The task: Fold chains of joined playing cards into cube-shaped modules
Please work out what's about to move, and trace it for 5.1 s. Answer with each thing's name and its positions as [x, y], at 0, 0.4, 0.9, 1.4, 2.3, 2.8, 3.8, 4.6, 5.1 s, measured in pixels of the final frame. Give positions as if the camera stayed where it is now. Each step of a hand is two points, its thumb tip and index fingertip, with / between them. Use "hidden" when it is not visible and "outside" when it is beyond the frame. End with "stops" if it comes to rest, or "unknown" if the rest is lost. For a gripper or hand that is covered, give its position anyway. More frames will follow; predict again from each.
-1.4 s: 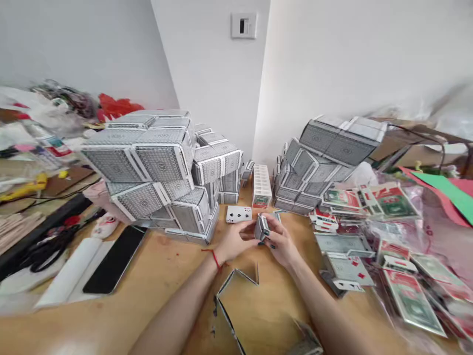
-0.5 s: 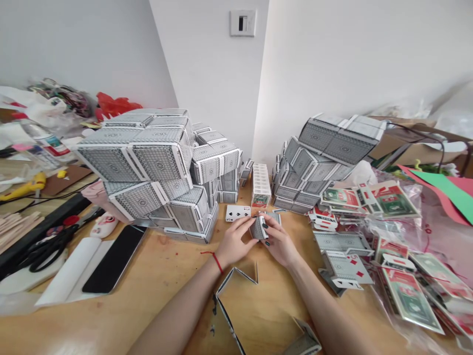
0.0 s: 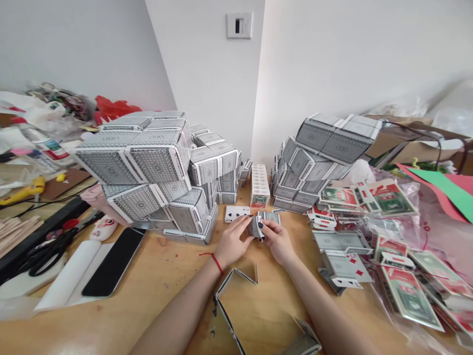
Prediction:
folded grey-backed playing card piece: [257, 228] [256, 228] [254, 224] [253, 225] [250, 230] [249, 235] [251, 234] [251, 235] [247, 231]
left hand: [251, 236]/[254, 218] [249, 236]/[254, 219] [248, 233]/[251, 215] [247, 234]/[251, 216] [243, 223]/[246, 217] [244, 225]/[246, 224] [251, 230]/[251, 224] [248, 221]/[243, 235] [244, 218]/[241, 234]
right hand: [261, 226]/[258, 224] [260, 226]/[260, 231] [261, 226]/[256, 224] [256, 233]/[252, 224] [244, 245]/[249, 222] [245, 245]/[248, 230] [251, 241]/[256, 239] [256, 227]/[260, 240] [254, 231]/[253, 238]

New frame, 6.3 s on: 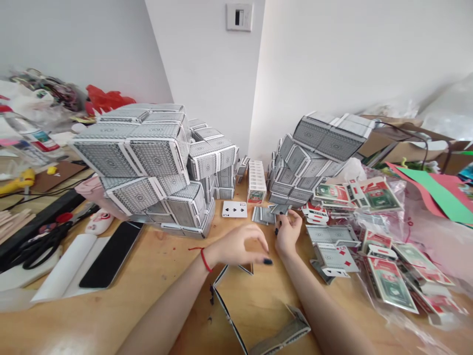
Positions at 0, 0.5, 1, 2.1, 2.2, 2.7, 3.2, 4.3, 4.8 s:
chain of joined playing cards: [214, 287] [217, 292] [233, 295] [232, 280] [232, 275] [232, 272] [233, 267] [221, 297] [221, 298]
folded grey-backed playing card piece: [280, 210] [281, 211] [276, 211] [266, 213] [264, 215] [262, 215] [267, 214] [263, 218] [262, 219]
left hand: [273, 266]/[271, 257] [282, 314]/[273, 310] [249, 263]/[242, 248] [232, 234]/[244, 237] [232, 229]/[243, 231] [241, 239]/[246, 229] [235, 224]/[245, 223] [239, 228]/[250, 231] [241, 231]/[251, 234]
right hand: [281, 214]/[290, 213] [282, 215]/[291, 214] [274, 214]/[277, 209] [263, 221]/[270, 204] [261, 221]/[268, 204] [257, 223]/[272, 203] [266, 216]/[270, 212] [270, 211]/[268, 208] [268, 212]/[267, 210]

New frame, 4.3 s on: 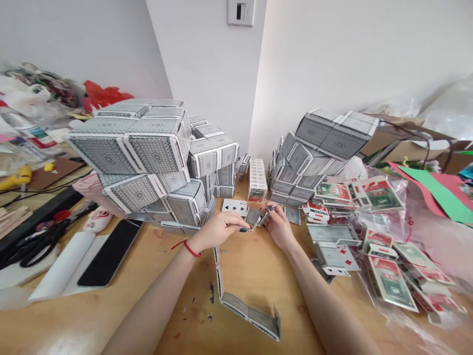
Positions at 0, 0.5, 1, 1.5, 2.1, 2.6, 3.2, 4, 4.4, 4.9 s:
chain of joined playing cards: [221, 296] [221, 296] [222, 298] [225, 300] [226, 304] [237, 296] [240, 292] [238, 291] [242, 285] [241, 285]
folded grey-backed playing card piece: [264, 217] [262, 217] [261, 218] [262, 218] [262, 216] [260, 217] [263, 217] [258, 219] [256, 222] [257, 223]
left hand: [240, 226]/[251, 230] [242, 229]/[251, 232] [243, 230]/[252, 234] [247, 231]/[255, 234] [251, 235]/[248, 238] [246, 232]/[247, 237] [247, 230]/[246, 235] [251, 237]/[249, 231] [243, 233]/[243, 237] [245, 233]/[240, 240]
right hand: [271, 210]/[269, 207] [269, 211]/[268, 208] [266, 212]/[264, 207] [266, 213]/[263, 207] [261, 215]/[265, 214] [261, 215]/[264, 215] [260, 217]/[264, 219] [259, 216]/[263, 222] [255, 220]/[258, 224] [257, 220]/[260, 226]

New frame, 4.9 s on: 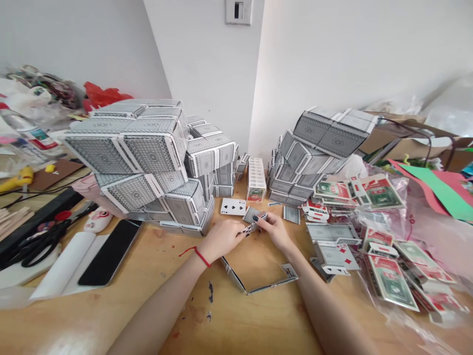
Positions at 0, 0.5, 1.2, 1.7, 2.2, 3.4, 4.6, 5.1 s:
chain of joined playing cards: [240, 284] [240, 283] [238, 286] [238, 286] [239, 289] [234, 293] [229, 291] [228, 292]
folded grey-backed playing card piece: [256, 223] [255, 224] [253, 224] [252, 224] [252, 226] [251, 230] [245, 226] [248, 218]
left hand: [244, 233]/[239, 239] [245, 233]/[239, 240] [243, 237]/[236, 235] [243, 233]/[238, 238] [245, 238]/[240, 240] [246, 238]/[242, 238] [243, 240]/[241, 233] [240, 219]/[239, 222]
right hand: [256, 219]/[259, 225] [254, 222]/[256, 227] [252, 222]/[254, 229] [250, 223]/[252, 227] [249, 225]/[251, 230] [254, 218]/[255, 229] [253, 220]/[248, 219] [263, 221]/[254, 218]

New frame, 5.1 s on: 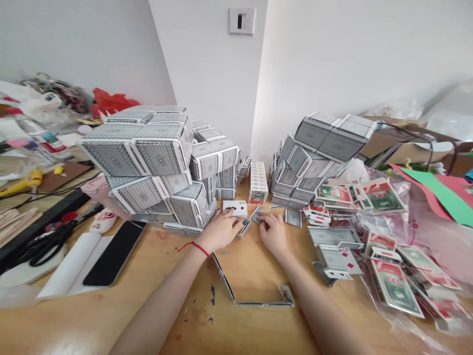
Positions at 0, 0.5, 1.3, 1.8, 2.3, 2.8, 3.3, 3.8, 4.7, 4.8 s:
chain of joined playing cards: [231, 294] [231, 295] [231, 294] [238, 279] [236, 283] [236, 282] [236, 282] [238, 279] [233, 283] [233, 283]
folded grey-backed playing card piece: [251, 221] [255, 216] [263, 207] [264, 211] [261, 214] [264, 212] [262, 213] [262, 215] [266, 215] [267, 214]
left hand: [243, 221]/[241, 225] [248, 226]/[245, 214] [243, 230]/[241, 233] [237, 223]/[237, 226] [237, 223]/[237, 227] [238, 223]/[239, 227] [239, 224]/[241, 228] [239, 223]/[242, 227] [240, 231]/[236, 236] [240, 230]/[235, 235]
right hand: [264, 224]/[256, 221] [264, 217]/[260, 214] [271, 211]/[273, 214] [273, 210]/[274, 212] [267, 213]/[267, 215] [277, 208]/[276, 215] [272, 209]/[272, 217] [268, 210]/[269, 217] [265, 214]/[269, 213] [266, 214]/[271, 212]

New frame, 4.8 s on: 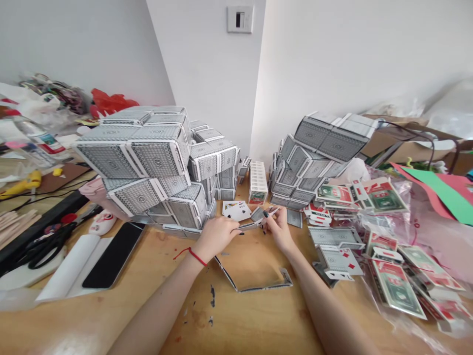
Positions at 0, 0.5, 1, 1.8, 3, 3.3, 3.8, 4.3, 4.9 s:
chain of joined playing cards: [233, 285] [231, 293] [232, 293] [233, 294] [240, 286] [240, 285] [243, 283] [234, 295] [247, 282]
left hand: [240, 232]/[235, 236] [240, 229]/[240, 235] [239, 225]/[235, 234] [238, 222]/[241, 223] [238, 224]/[239, 229] [238, 225]/[239, 229] [238, 224]/[239, 229] [236, 223]/[234, 232] [236, 223]/[234, 233]
right hand: [266, 215]/[271, 213] [266, 215]/[273, 214] [269, 213]/[268, 217] [274, 214]/[276, 211] [269, 212]/[270, 216] [269, 212]/[269, 217] [268, 213]/[269, 217] [271, 217]/[266, 217] [269, 219]/[262, 219]

